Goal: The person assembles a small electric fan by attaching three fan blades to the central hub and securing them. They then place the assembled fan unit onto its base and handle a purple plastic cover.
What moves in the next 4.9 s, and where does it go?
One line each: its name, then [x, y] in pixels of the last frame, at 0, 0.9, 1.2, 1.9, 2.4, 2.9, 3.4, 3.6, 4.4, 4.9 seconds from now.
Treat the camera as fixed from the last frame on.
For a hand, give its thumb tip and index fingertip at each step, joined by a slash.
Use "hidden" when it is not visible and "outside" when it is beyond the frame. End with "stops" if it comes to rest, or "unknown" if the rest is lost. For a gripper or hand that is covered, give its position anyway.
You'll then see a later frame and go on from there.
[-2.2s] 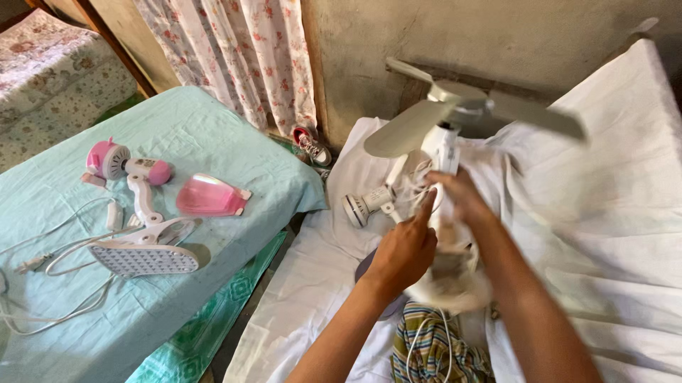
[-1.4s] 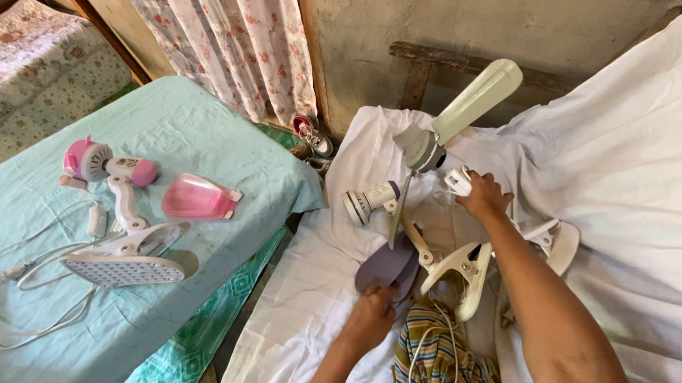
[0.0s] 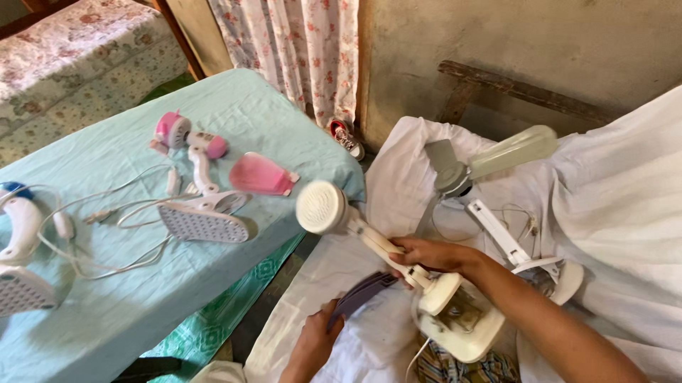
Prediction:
cream clip fan body: [396, 259] [395, 366] outside [359, 382] outside outside outside stops
stack of purple fan blades: [361, 295] [295, 352] [306, 358] [305, 374] outside stops
purple fan blade: hidden hidden hidden [326, 332] [317, 316] [367, 238] [420, 274] [422, 271] [423, 277] [427, 256]
yellow striped cloth: [464, 367] [464, 367] [464, 367] [464, 367] [464, 367] [464, 367] [454, 364] [443, 366] [454, 310] [455, 355]
left hand: [343, 320]/[341, 298] outside/[313, 353] outside/[312, 349] [315, 359]/[311, 351] [289, 327]/[294, 318] [338, 294]/[362, 270] [379, 291]/[393, 256] [379, 287]/[377, 256] [386, 309]/[385, 289] [390, 298]/[375, 293]
right hand: [390, 255]/[383, 257] [388, 331]/[394, 340] [369, 332]/[375, 338] [363, 331]/[366, 334] [373, 334]/[374, 339] [394, 333]/[369, 335] [425, 341]/[458, 328] [454, 344]/[474, 342] [452, 273]/[453, 261] [434, 308]/[436, 289]

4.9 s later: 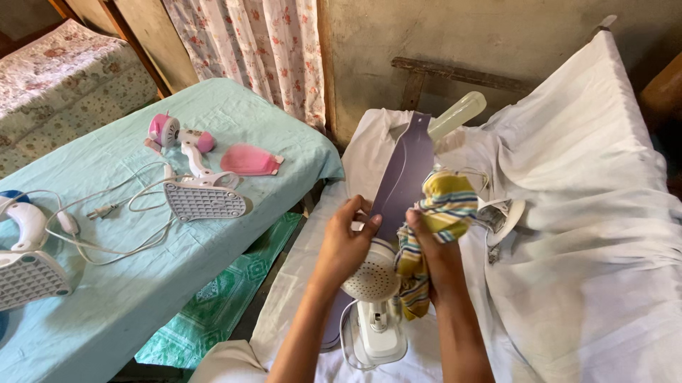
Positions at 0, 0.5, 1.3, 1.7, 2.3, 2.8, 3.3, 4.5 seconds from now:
cream clip fan body: [374, 301] [374, 301] [374, 301] [374, 301] [361, 289] [350, 284] [351, 287] [354, 289]
purple fan blade: [406, 176] [368, 179] [375, 196] [389, 204] [450, 224] [422, 250] [428, 254] [416, 207]
yellow striped cloth: [435, 223] [437, 224] [431, 274] [433, 299] stops
left hand: [381, 214]/[369, 214] [376, 213]/[362, 208] [378, 225]/[378, 223] [379, 229]/[371, 238] [377, 280]/[346, 233] [343, 279]/[321, 232] [345, 288]/[335, 238] [361, 292]/[349, 232]
right hand: [417, 215]/[416, 209] [482, 224]/[457, 202] [460, 249]/[476, 255] [431, 248]/[405, 226] [474, 242]/[482, 227] [452, 244]/[464, 238] [453, 245]/[471, 242] [419, 202]/[414, 200]

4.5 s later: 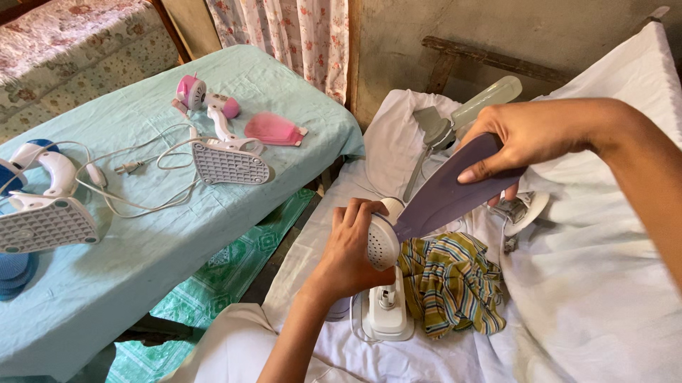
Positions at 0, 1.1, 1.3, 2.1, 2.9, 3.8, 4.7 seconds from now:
cream clip fan body: [385, 266] [390, 255] [391, 249] [392, 251] [388, 244] [396, 253] [397, 252]
purple fan blade: [456, 189] [463, 216] [463, 213] [459, 216] [444, 211] [478, 276] [479, 257]
left hand: [391, 270]/[384, 210] [395, 244]/[377, 189] [392, 240]/[377, 185] [390, 241]/[376, 185] [377, 228]/[366, 176] [409, 251]/[396, 184] [404, 242]/[394, 182]
right hand: [461, 184]/[453, 183] [472, 215]/[458, 206] [473, 213]/[453, 204] [467, 217]/[449, 207] [447, 211]/[432, 199] [423, 251]/[439, 270] [428, 244]/[432, 249]

